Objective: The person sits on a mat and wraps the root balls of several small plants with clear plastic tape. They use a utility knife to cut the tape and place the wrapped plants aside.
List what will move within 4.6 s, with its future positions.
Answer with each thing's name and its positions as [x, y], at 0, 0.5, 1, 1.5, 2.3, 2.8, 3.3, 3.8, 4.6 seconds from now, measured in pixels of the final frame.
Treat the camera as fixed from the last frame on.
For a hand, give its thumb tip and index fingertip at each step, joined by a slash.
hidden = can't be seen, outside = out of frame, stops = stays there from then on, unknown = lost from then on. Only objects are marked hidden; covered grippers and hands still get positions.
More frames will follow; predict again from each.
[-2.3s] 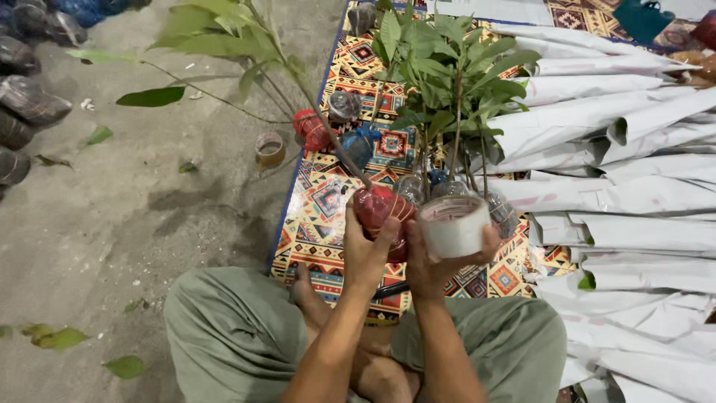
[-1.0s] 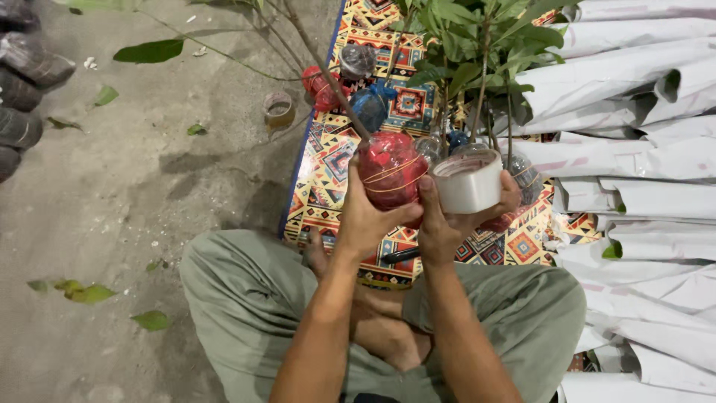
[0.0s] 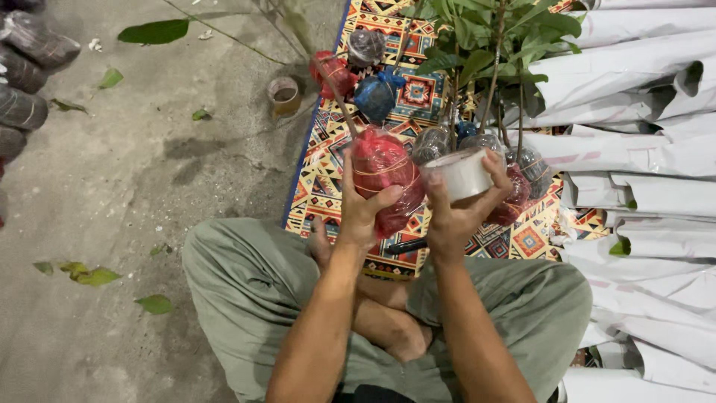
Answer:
plant with bright red-bagged root ball: [386, 179] [376, 158] [360, 167] [364, 197] [362, 204] [360, 201] [363, 203] [380, 191] [432, 193]
roll of clear tape: [459, 176] [459, 169] [428, 160] [401, 210] [401, 210] [401, 210] [402, 224] [413, 226] [352, 184]
black and yellow utility knife: [406, 246] [406, 246] [406, 246] [404, 260] [408, 226] [394, 256] [396, 231] stops
left hand: [395, 190]/[373, 139] [337, 166]/[354, 131] [375, 189]/[351, 146] [372, 205]/[353, 176] [369, 211]/[356, 184] [365, 210]/[354, 185] [361, 210]/[371, 192] [359, 204]/[382, 177] [440, 223]/[414, 167]
right hand: [434, 178]/[481, 164] [426, 174]/[491, 166] [407, 156]/[435, 145] [411, 254]/[416, 228] [416, 232]/[415, 226] [404, 264]/[405, 256] [408, 235]/[407, 209] [415, 251]/[418, 211] [462, 200]/[460, 179]

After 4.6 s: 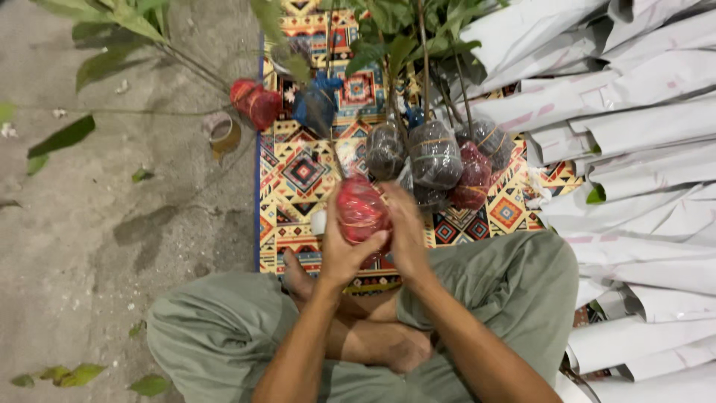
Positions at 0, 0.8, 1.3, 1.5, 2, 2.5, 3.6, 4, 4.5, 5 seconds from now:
plant with bright red-bagged root ball: [362, 210] [380, 183] [345, 122] [305, 63] [286, 27] [360, 45] stops
plant with large grey root ball: [434, 154] [434, 154] [434, 154] [434, 154] [434, 154] [434, 154] [483, 207] [475, 86] outside outside
plant with dark red root ball: [471, 177] [459, 148] [458, 174] [503, 196] [472, 195] [451, 189] [531, 198] stops
left hand: [382, 236]/[343, 185] [400, 207]/[358, 161] [365, 136]/[327, 102] [320, 64]/[289, 31] [298, 24]/outside [341, 80]/[303, 51] [496, 236]/[454, 166] [402, 45]/[407, 24] [304, 14]/[287, 4] outside
right hand: [396, 203]/[390, 180] [442, 156]/[466, 133] [453, 168]/[459, 152] [466, 185]/[477, 170] [459, 185]/[474, 173] [434, 179]/[456, 168] [496, 203]/[495, 172] [474, 78]/[486, 57] outside outside

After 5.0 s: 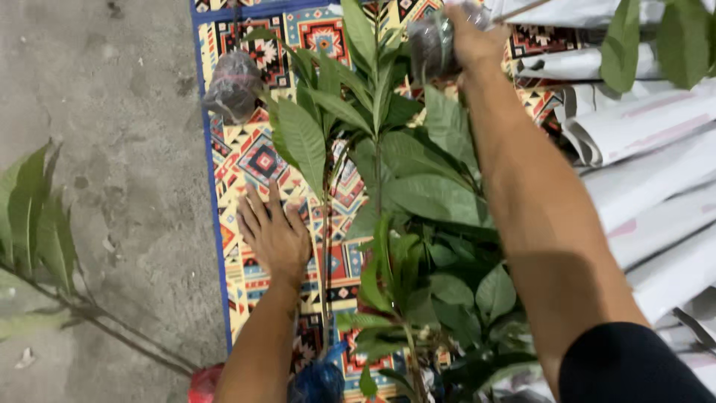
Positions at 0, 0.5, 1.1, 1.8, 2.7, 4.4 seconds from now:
plant with dark red root ball: outside outside outside [461, 69] hidden hidden
left hand: [289, 208]/[268, 182] [291, 208]/[273, 186] [289, 222]/[275, 196] [296, 222]/[278, 195] [305, 222]/[289, 199] [289, 232]/[268, 203]
right hand: [448, 13]/[495, 30] outside/[641, 382] outside [458, 51]/[472, 52] outside [489, 120]/[484, 130]

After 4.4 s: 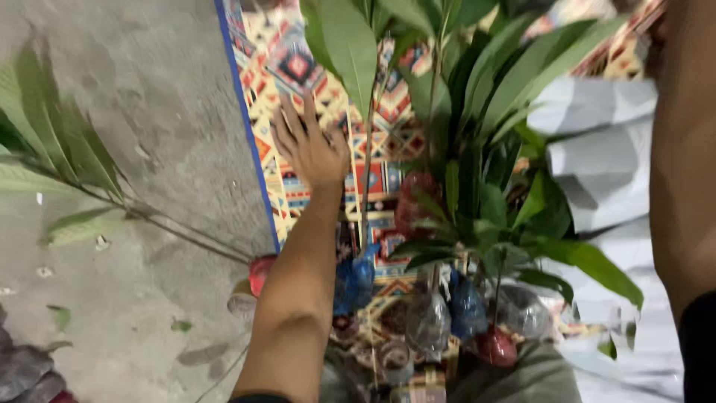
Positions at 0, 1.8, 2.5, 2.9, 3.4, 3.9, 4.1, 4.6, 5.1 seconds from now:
plant with grey root ball: [428, 321] [428, 321] [420, 317] [414, 308] [416, 247] outside outside outside hidden
left hand: [327, 134]/[303, 98] [328, 121]/[306, 86] [324, 119]/[303, 83] [321, 117]/[300, 82] [327, 110]/[302, 75] [326, 104]/[301, 68] [325, 104]/[301, 68] [333, 112]/[307, 78] [365, 144]/[348, 137]

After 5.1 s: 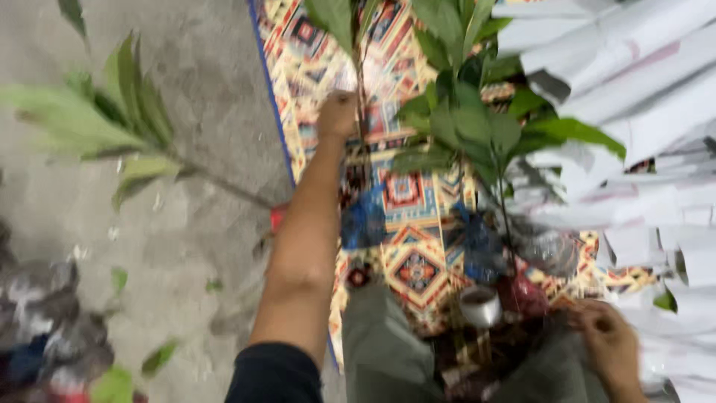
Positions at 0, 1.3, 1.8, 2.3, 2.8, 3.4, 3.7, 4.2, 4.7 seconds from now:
plant with grey root ball: [548, 252] [592, 320] outside outside outside hidden hidden hidden outside
plant with large blue root ball: [362, 219] [322, 276] [283, 284] stops
plant with small blue root ball: [482, 249] [482, 249] [482, 249] [482, 249] [482, 249] [482, 249] [482, 249] [464, 230] [425, 13]
plant with small red root ball: [521, 294] [521, 294] [521, 294] [521, 294] [521, 294] [521, 294] [521, 294] [474, 300] [473, 261]
left hand: [361, 95]/[349, 95] [335, 287]/[319, 279] [417, 236]/[418, 227] [344, 17]/outside outside [346, 7]/outside [366, 80]/[358, 81] [501, 254]/[450, 225] [420, 82]/outside
right hand: [586, 308]/[584, 301] [574, 358]/[618, 308] outside outside outside outside [594, 251]/[596, 249] [484, 285]/[477, 282] [488, 248]/[491, 245]

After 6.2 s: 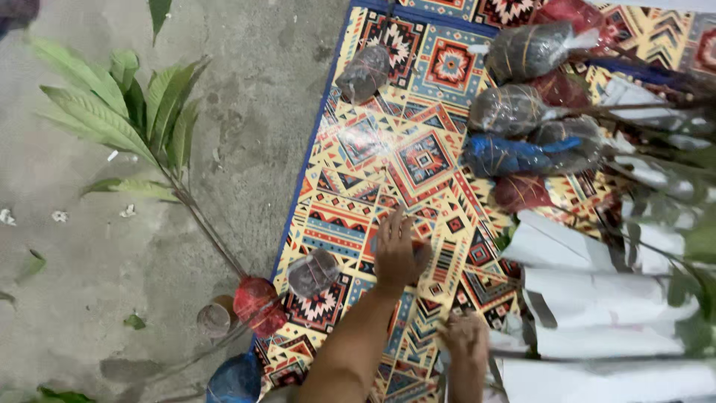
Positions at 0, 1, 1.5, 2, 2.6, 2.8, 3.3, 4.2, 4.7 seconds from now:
roll of clear tape: outside outside outside outside [493, 360] [541, 360] [588, 355] [622, 353] [592, 342]
left hand: [425, 241]/[410, 218] outside outside outside outside outside outside outside outside
right hand: [461, 331]/[469, 316] [435, 373]/[435, 365] unknown

